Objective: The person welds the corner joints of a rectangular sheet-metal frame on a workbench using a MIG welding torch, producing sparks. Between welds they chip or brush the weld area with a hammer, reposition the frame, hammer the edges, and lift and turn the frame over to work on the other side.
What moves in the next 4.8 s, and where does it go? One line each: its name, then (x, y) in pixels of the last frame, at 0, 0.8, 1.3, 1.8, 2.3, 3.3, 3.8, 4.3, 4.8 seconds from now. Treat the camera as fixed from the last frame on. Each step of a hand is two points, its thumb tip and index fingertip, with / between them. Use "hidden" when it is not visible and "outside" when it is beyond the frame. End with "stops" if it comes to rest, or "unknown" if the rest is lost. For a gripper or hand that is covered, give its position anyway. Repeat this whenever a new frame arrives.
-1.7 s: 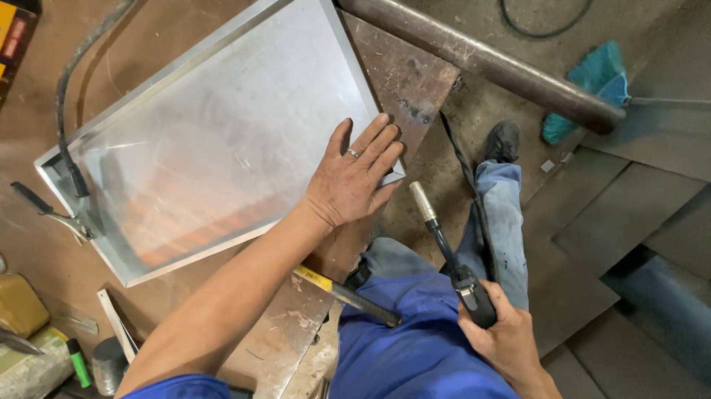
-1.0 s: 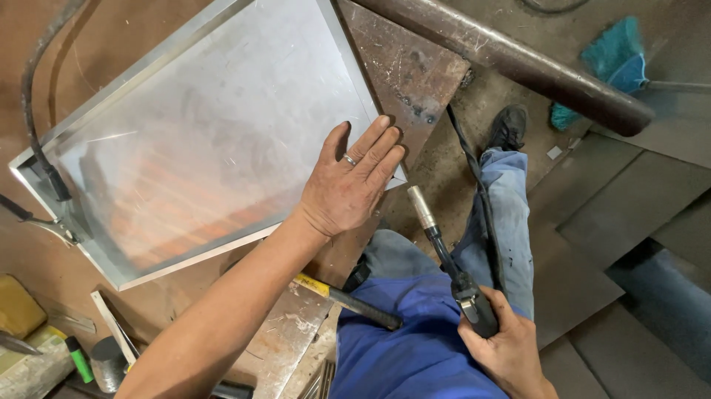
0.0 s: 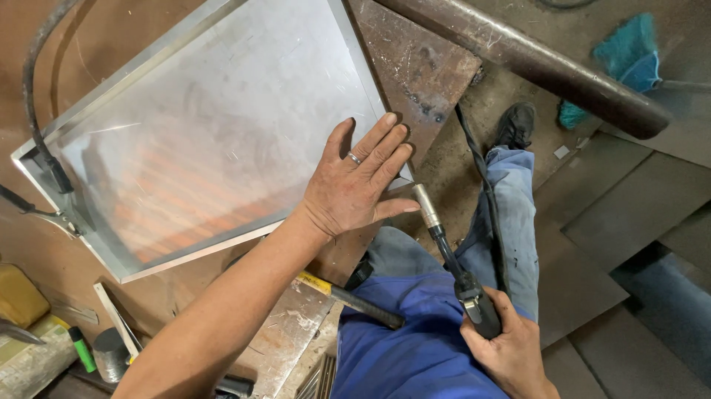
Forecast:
rectangular sheet-metal tray frame: (220, 135) (221, 134) (223, 136) (223, 135) (223, 132) (212, 137) (199, 165) (191, 192) (207, 170)
black MIG welding torch: (471, 297) (471, 298) (472, 299) (474, 299) (474, 301) (551, 205) outside (587, 4) (587, 4)
yellow-handled chipping hammer: (330, 289) (330, 289) (330, 289) (330, 289) (330, 289) (330, 289) (330, 289) (314, 281) (503, 245)
left hand: (416, 206)/(406, 143) (413, 212)/(406, 143) (414, 210)/(405, 143) (414, 210)/(407, 143) (409, 199)/(408, 144) (417, 203)/(405, 139) (420, 214)/(407, 136) (316, 139)/(294, 147) (404, 199)/(407, 120)
right hand: (465, 321)/(476, 290) (466, 322)/(474, 291) (467, 323)/(474, 292) (466, 323)/(472, 295) (465, 316)/(471, 290) (513, 245)/(536, 228) outside (325, 298)/(335, 282) (492, 271)/(513, 238)

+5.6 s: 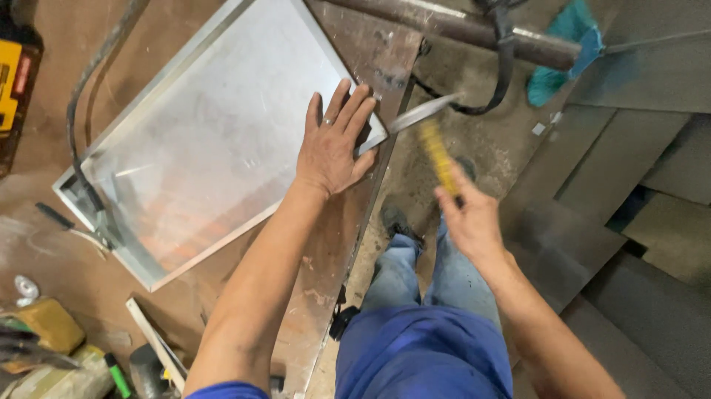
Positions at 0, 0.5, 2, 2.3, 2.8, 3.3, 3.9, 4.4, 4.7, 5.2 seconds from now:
rectangular sheet-metal tray frame: (222, 142) (212, 149) (196, 169) (213, 162) (204, 159) (225, 156) (236, 119) (107, 195) (108, 240) (90, 256)
yellow-handled chipping hammer: (441, 161) (415, 208) (317, 244) (317, 244) (317, 244) (317, 244) (317, 244) (317, 244) (312, 241) (372, 209)
ground clamp with cable: (89, 231) (89, 231) (89, 231) (99, 225) (95, 204) (88, 200) (57, 195) (94, 225) stops
left hand: (371, 155)/(370, 99) (362, 133)/(369, 101) (108, 238)/(61, 252) (68, 191)/(70, 190) (45, 158)/(68, 169) outside/(18, 155) outside/(6, 154) (68, 281)/(45, 226) (99, 246)/(62, 239) (166, 124)/(95, 166)
right hand: (441, 188)/(453, 157) (396, 214)/(398, 217) (302, 227)/(292, 209) (285, 209)/(277, 194) (290, 209)/(279, 197) (338, 213)/(326, 198) (397, 165)/(379, 147) (138, 200)/(100, 179) (267, 258)/(250, 229) (387, 222)/(369, 194)

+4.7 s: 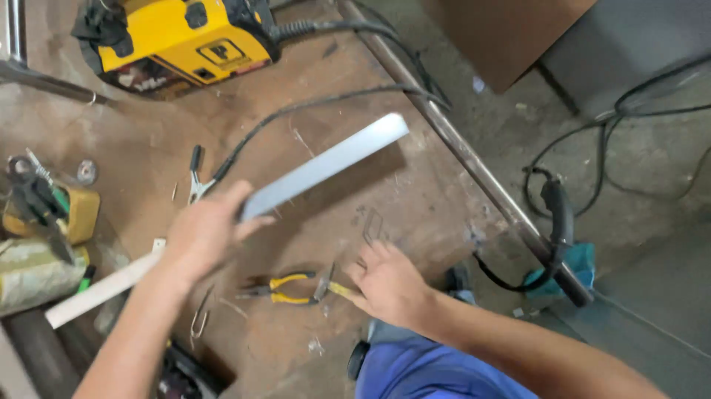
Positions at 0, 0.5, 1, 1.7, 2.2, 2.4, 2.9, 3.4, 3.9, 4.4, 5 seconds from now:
rectangular sheet-metal tray frame: (250, 211) (268, 223) (257, 216) (238, 225) (224, 230) (219, 232) (248, 211) (272, 197) (270, 189) (264, 192) (327, 222)
yellow-handled chipping hammer: (353, 297) (397, 300) (473, 172) (482, 129) (465, 120) (447, 138) (320, 188) (182, 242) (207, 250) (416, 257) (398, 278)
left hand: (268, 222)/(246, 200) (370, 190)/(321, 186) (365, 173)/(315, 173) (369, 172)/(318, 167) (366, 168)/(320, 162) (369, 171)/(322, 157) (233, 230)/(201, 219) (269, 197)/(257, 193) (254, 179)/(262, 186) (267, 203)/(243, 198) (286, 268)/(279, 273)
right hand: (352, 299)/(353, 273) (427, 325)/(421, 296) (502, 206)/(493, 165) (524, 182)/(534, 120) (509, 187)/(508, 126) (487, 197)/(481, 154) unknown

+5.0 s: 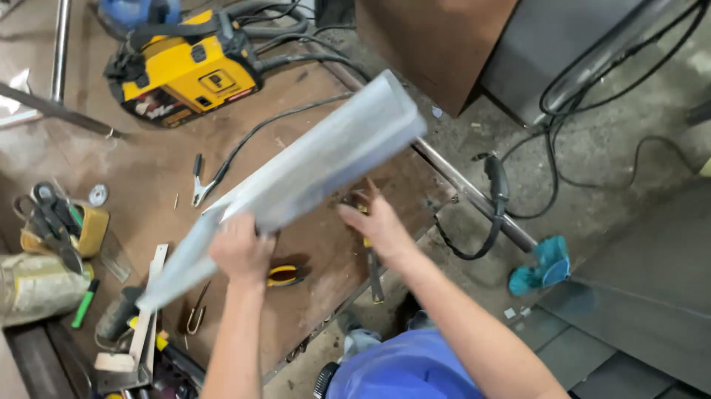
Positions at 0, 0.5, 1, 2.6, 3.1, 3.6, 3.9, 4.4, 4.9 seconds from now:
rectangular sheet-metal tray frame: (294, 183) (341, 173) (401, 151) hidden hidden hidden hidden hidden hidden
yellow-handled chipping hammer: (369, 249) (368, 227) stops
yellow-handled needle-nose pliers: (278, 276) (278, 276) (278, 276) (278, 276) (278, 276) (278, 276) (278, 276) (269, 271) (291, 212)
bent wire hook: (197, 314) (197, 314) (197, 314) (197, 314) (197, 314) (197, 314) (197, 314) (199, 295) (190, 275)
left hand: (264, 225)/(257, 226) (332, 271)/(326, 266) (343, 246)/(340, 236) (407, 291)/(397, 296) (416, 287)/(407, 292) (362, 336)/(355, 337) (292, 385)/(289, 389) (201, 315)/(189, 302) (191, 283)/(183, 281)
right hand: (339, 211)/(344, 194) (371, 229)/(382, 221) (492, 174)/(485, 151) unknown

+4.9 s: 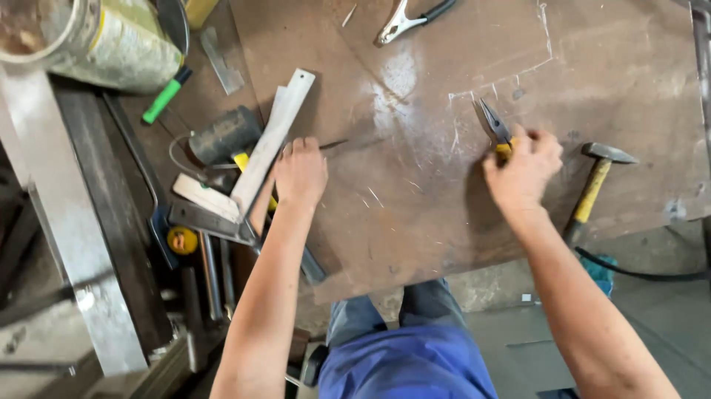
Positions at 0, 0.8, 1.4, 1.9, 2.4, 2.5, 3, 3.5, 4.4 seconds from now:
bent wire hook: (322, 147) (305, 132) stops
short metal pin: (349, 14) (349, 14) (384, 180) (381, 204) (378, 223) stops
short metal pin: (375, 197) (375, 197) (375, 197) (375, 197) (375, 197) (375, 197) (375, 197) (380, 231) (381, 239)
left hand: (322, 159)/(312, 150) (371, 231)/(334, 206) (365, 209)/(324, 198) (375, 217)/(353, 194) (374, 250)/(360, 228) (369, 270)/(358, 249) (371, 291)/(397, 288) (353, 275)/(374, 267) (353, 269)/(374, 268)
right hand: (484, 157)/(508, 134) (337, 68)/(346, 30) (393, 183)/(397, 144) (414, 219)/(429, 180) (411, 242)/(434, 210) (418, 245)/(441, 212) (416, 253)/(431, 223) (374, 270)/(379, 231) (316, 225)/(312, 195)

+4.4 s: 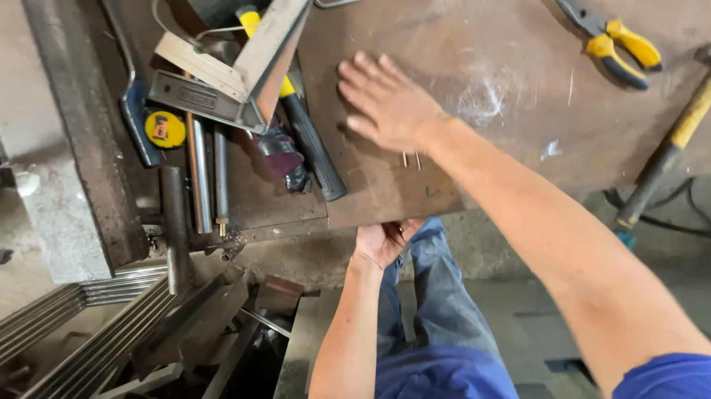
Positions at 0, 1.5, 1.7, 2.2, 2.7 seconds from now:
short metal pin: (404, 160) (372, 192) (373, 197) hidden hidden
left hand: (380, 196)/(406, 196) (368, 207)/(387, 192) (378, 212)/(385, 195) (357, 205)/(381, 202) (352, 205)/(376, 201)
right hand: (352, 116)/(348, 79) (368, 234)/(392, 177) (369, 239)/(380, 184) (376, 267)/(365, 221) (372, 283)/(361, 232)

